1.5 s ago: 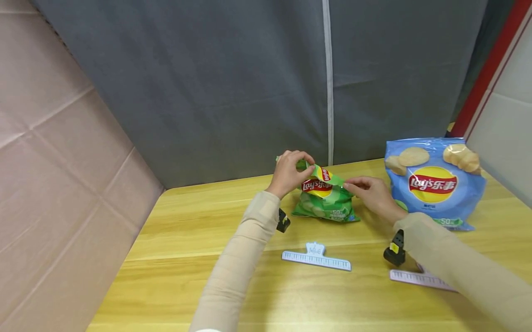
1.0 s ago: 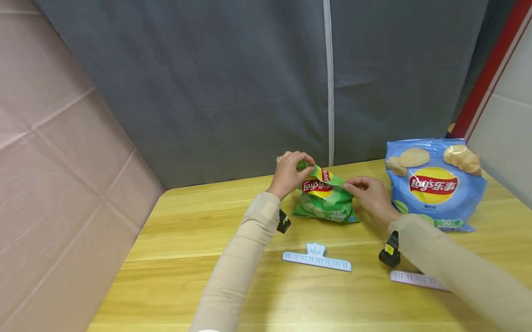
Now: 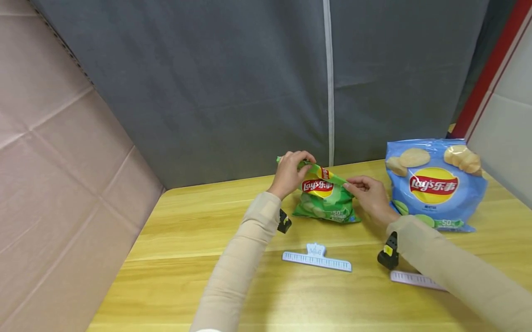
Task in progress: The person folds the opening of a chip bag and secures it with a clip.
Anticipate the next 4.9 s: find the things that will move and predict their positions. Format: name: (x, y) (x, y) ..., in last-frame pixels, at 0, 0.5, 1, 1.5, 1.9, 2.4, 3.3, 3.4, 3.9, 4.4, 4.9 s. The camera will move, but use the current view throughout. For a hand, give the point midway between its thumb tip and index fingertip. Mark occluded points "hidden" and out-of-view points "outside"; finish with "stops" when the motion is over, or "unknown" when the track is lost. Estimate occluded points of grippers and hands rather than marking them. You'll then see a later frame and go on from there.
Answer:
right hand: (347, 182) (348, 183) (348, 184) (348, 185) (349, 185) (349, 185) (351, 184) (352, 184) (356, 185) (351, 195) (342, 213)

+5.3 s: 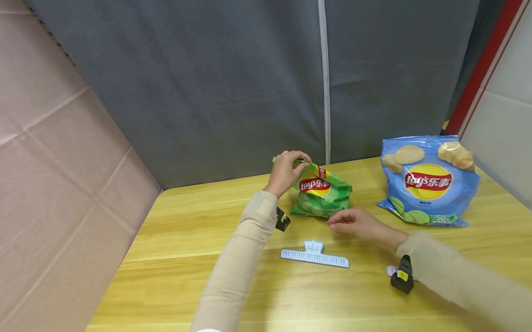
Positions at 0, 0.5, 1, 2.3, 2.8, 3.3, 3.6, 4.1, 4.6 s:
right hand: (331, 226) (327, 239) (324, 242) (320, 251) (321, 252) (321, 251) (322, 247) (321, 245) (319, 242)

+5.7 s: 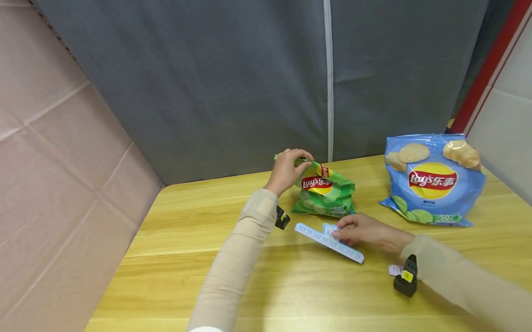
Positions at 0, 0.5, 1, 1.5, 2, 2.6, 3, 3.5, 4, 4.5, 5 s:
light blue bag clip: (330, 241) (338, 232) (344, 222) (348, 205) (353, 190) (357, 182) (357, 182) (354, 182) (350, 180) (346, 180) (342, 178)
right hand: (335, 235) (344, 227) (352, 214) (359, 203) (367, 189) (371, 182) (370, 183) (368, 182) (364, 182) (360, 182) (355, 180)

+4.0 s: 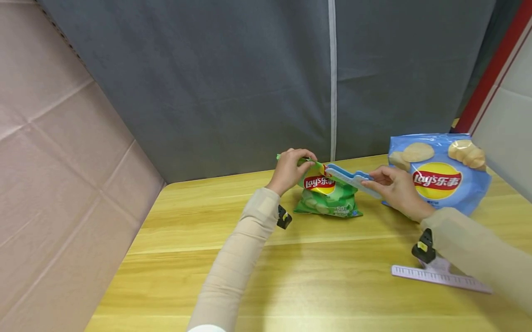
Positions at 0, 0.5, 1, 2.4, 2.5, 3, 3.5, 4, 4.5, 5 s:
light blue bag clip: (353, 180) (349, 180) (345, 178) (346, 177) (345, 177) (342, 176) (337, 174) (335, 173) stops
right hand: (368, 181) (363, 182) (358, 179) (359, 178) (359, 178) (355, 177) (349, 174) (348, 173) stops

